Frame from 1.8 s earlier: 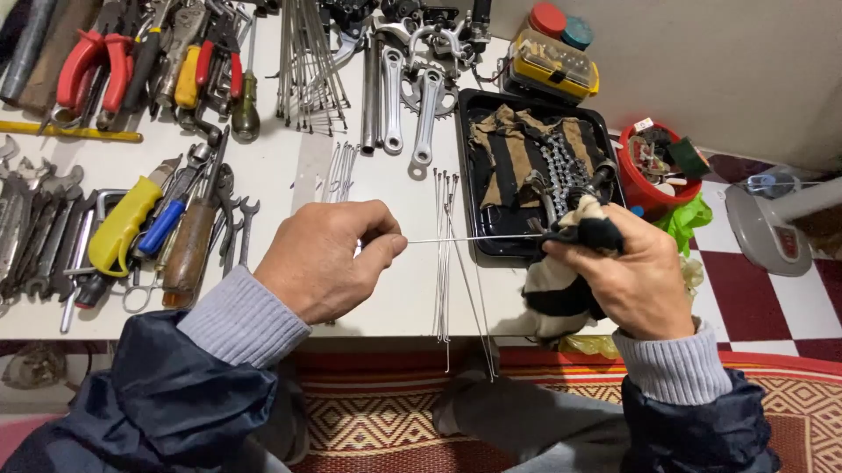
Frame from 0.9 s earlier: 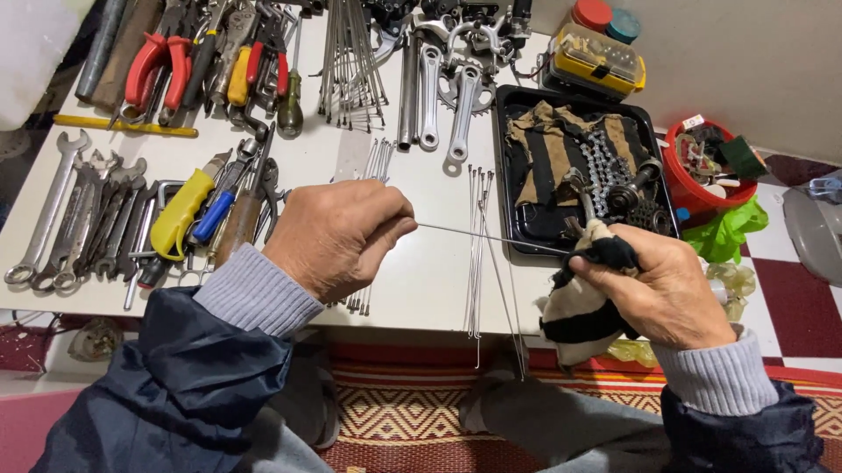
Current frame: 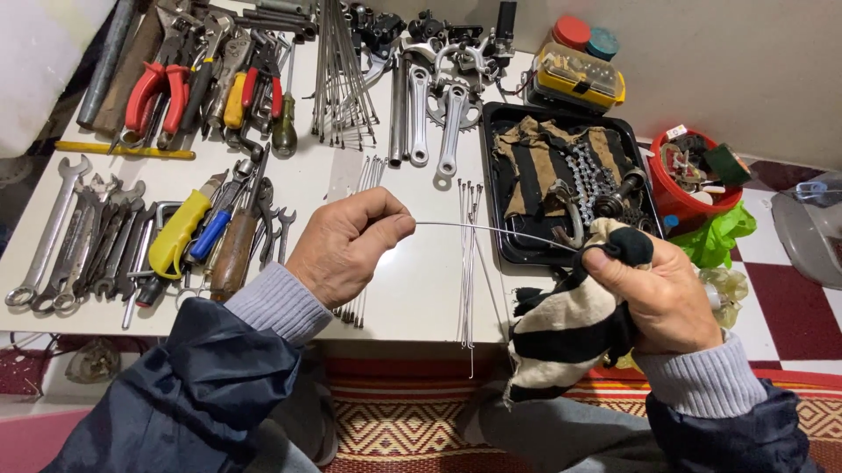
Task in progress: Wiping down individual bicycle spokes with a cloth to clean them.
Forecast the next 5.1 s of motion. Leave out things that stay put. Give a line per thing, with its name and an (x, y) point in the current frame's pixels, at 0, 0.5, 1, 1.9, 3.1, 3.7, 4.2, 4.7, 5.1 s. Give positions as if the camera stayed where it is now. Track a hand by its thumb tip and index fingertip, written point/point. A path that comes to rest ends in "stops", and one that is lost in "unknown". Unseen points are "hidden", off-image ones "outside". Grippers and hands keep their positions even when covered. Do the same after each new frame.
black and cream striped cloth: (568, 322) (567, 321) (582, 316) (586, 316) (591, 310) (536, 316) (591, 277) (572, 299) (571, 299)
thin silver bicycle spoke: (493, 229) (502, 218) (503, 238) (478, 253) (482, 251) (583, 191) (575, 258) (348, 247) (334, 235)
left hand: (406, 226)/(405, 236) (414, 224)/(416, 236) (417, 234)/(411, 248) (389, 237)/(386, 244) (382, 246)/(386, 252) (453, 259)/(458, 259) (481, 322)/(484, 323) (357, 312)/(359, 314) (318, 299)/(310, 307)
right hand: (595, 259)/(598, 265) (604, 249)/(603, 249) (606, 257)/(615, 267) (575, 270)/(591, 286) (594, 252)/(598, 264) (572, 224)/(557, 230) (658, 203)/(649, 202) (595, 232)/(591, 245) (596, 228)/(589, 240)

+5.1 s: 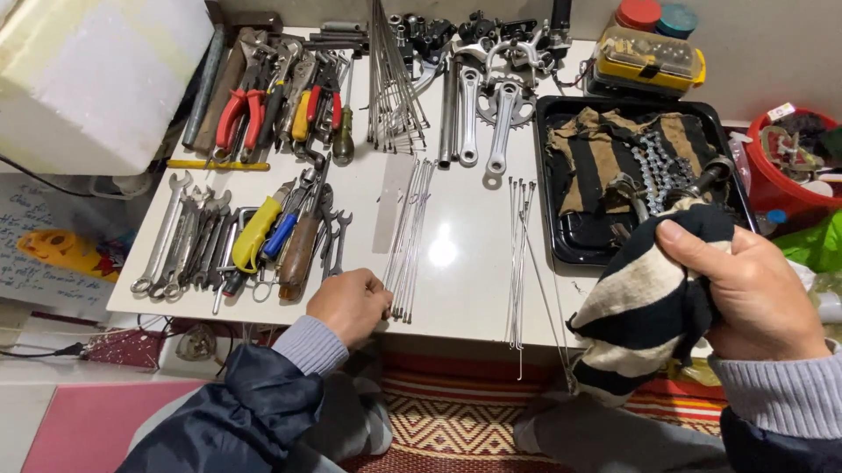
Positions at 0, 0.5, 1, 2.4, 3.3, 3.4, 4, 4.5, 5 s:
black and cream striped cloth: (642, 305) (672, 300) (709, 303) (712, 322) (698, 322) (695, 321) (714, 286) (669, 291) (637, 311)
thin silver bicycle spoke: (545, 300) (545, 300) (545, 300) (526, 264) (526, 267) (525, 266) (525, 258) (549, 257) (662, 204)
left hand: (384, 296)/(378, 302) (402, 280)/(378, 293) (564, 358)/(578, 355) (526, 337)/(523, 334) (533, 306)/(508, 318) (529, 306)/(507, 321) (524, 303)/(505, 312) (538, 324)/(542, 311) (611, 297)/(594, 287)
right hand: (673, 226)/(665, 241) (719, 216)/(702, 229) (773, 230)/(755, 235) (753, 257)/(741, 257) (729, 262)/(721, 268) (730, 263)/(721, 266) (821, 233)/(789, 231) (799, 230)/(740, 222) (718, 252)/(664, 247)

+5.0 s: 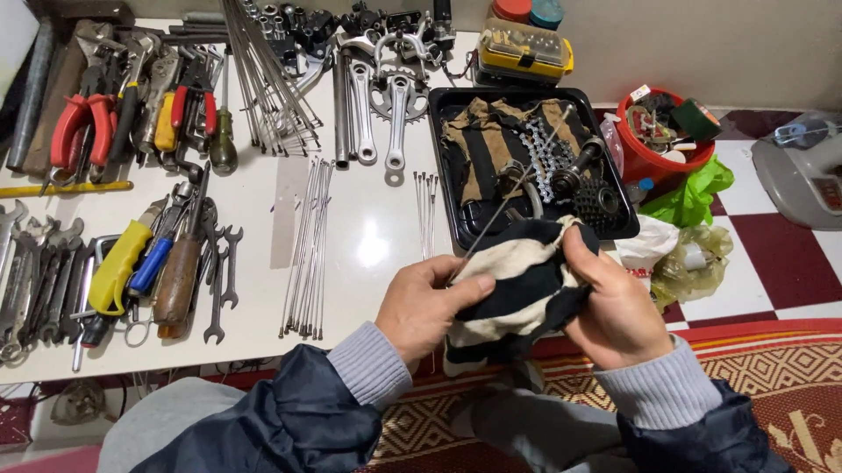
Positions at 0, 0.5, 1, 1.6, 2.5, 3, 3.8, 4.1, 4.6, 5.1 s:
black and cream striped cloth: (516, 292) (514, 273) (532, 271) (498, 256) (499, 259) (540, 243) (514, 256) (527, 248) (499, 267) (550, 238)
thin silver bicycle spoke: (513, 193) (490, 122) (517, 131) (528, 182) (539, 186) (549, 211) (535, 190) (538, 194) (522, 189) (536, 204)
left hand: (491, 283)/(479, 274) (485, 243)/(469, 243) (464, 228)/(479, 244) (457, 258)/(476, 270) (460, 259)/(467, 259) (466, 277)/(475, 280) (461, 270)/(471, 263) (463, 265)/(481, 252) (452, 268)/(469, 264) (448, 284)/(463, 282)
right hand: (572, 229)/(532, 229) (585, 271)/(585, 213) (555, 228)/(556, 226) (490, 230)/(485, 213) (497, 227)/(490, 210) (564, 190)/(549, 174) (516, 216)/(512, 194) (535, 210)/(528, 184) (498, 239)/(490, 214) (603, 171)/(578, 160)

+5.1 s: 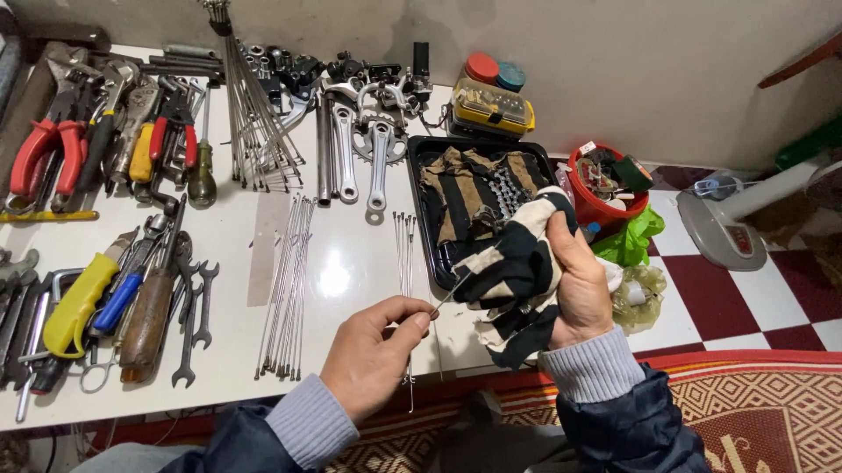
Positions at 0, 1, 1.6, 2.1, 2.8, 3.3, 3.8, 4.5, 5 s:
black and cream striped cloth: (516, 279) (535, 292) (470, 330) (517, 294) (508, 296) (515, 290) (463, 321) (516, 276) (512, 285)
thin silver bicycle spoke: (503, 247) (492, 259) (504, 249) (504, 266) (494, 260) (494, 254) (502, 233) (493, 266) (498, 268)
left hand: (422, 321)/(435, 319) (410, 312)/(416, 304) (425, 318)/(426, 313) (434, 334)/(440, 335) (428, 323)/(432, 315) (423, 309)/(421, 297) (430, 305)/(431, 293) (435, 334)/(447, 335) (437, 336)/(451, 338)
right hand: (561, 221)/(539, 209) (567, 221)/(542, 220) (482, 275)/(464, 267) (549, 230)/(528, 231) (529, 223)/(522, 232) (542, 220)/(532, 223) (462, 259)/(470, 261) (542, 212)/(528, 211) (535, 217)/(524, 223)

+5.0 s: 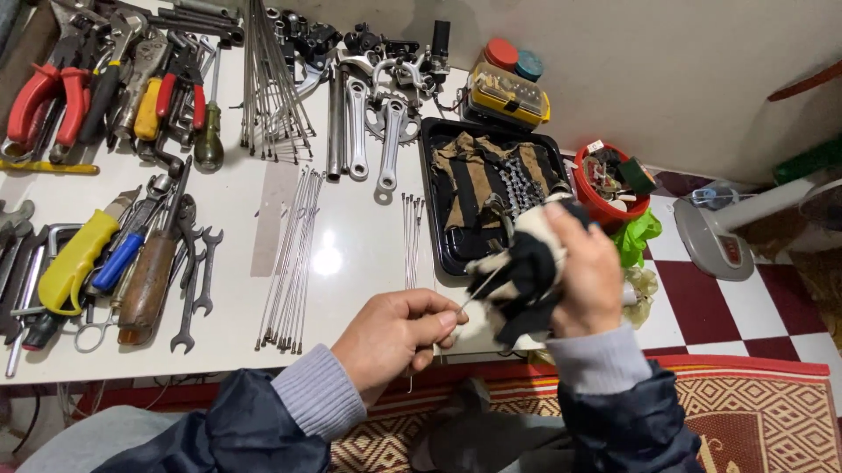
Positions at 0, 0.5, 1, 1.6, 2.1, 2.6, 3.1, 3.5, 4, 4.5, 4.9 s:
black and cream striped cloth: (526, 276) (503, 287) (486, 300) (498, 298) (495, 281) (510, 300) (531, 280) (524, 291) (549, 277) (479, 317) (542, 280)
thin silver bicycle spoke: (516, 258) (509, 241) (498, 228) (521, 227) (478, 272) (487, 189) (528, 243) (526, 249) (525, 263) (522, 225) (515, 257)
left hand: (449, 321)/(463, 323) (446, 312)/(461, 315) (444, 308)/(458, 307) (438, 291)/(452, 291) (466, 293)/(462, 311) (450, 290)/(450, 287) (456, 332)/(457, 332) (451, 328)/(450, 331) (452, 335)/(445, 340) (441, 313)/(437, 312) (433, 321)/(435, 323)
right hand: (557, 210)/(544, 215) (516, 233)/(508, 230) (487, 252)/(477, 257) (499, 243)/(506, 238) (480, 278)/(472, 261) (523, 235)/(515, 239) (561, 217)/(544, 215) (552, 228)/(540, 234) (590, 208)/(578, 202) (481, 269)/(470, 260) (584, 214)/(574, 203)

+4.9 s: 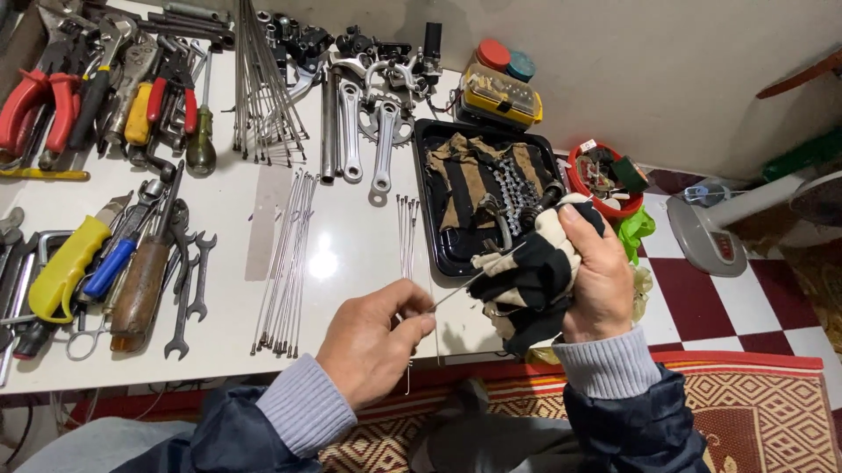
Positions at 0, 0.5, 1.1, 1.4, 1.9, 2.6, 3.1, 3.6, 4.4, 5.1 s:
black and cream striped cloth: (533, 279) (525, 293) (542, 302) (540, 283) (525, 289) (510, 293) (516, 294) (506, 299) (516, 287) (512, 293)
thin silver bicycle spoke: (507, 256) (480, 243) (476, 264) (484, 270) (490, 244) (500, 258) (504, 268) (513, 256) (506, 257) (524, 244)
left hand: (426, 321)/(428, 323) (408, 297)/(415, 302) (394, 294)/(401, 299) (405, 309)/(415, 314) (419, 297)/(427, 301) (437, 320)/(446, 324) (442, 326)/(456, 333) (449, 317)/(460, 321) (434, 311)/(448, 308) (409, 320)/(425, 311)
right hand: (573, 213)/(563, 202) (539, 237)/(529, 231) (558, 228)/(552, 237) (563, 232)/(563, 230) (575, 218)/(551, 217) (551, 220)/(530, 221) (565, 215)/(537, 219) (542, 224)/(517, 233) (560, 211)/(535, 219) (555, 219)/(531, 225)

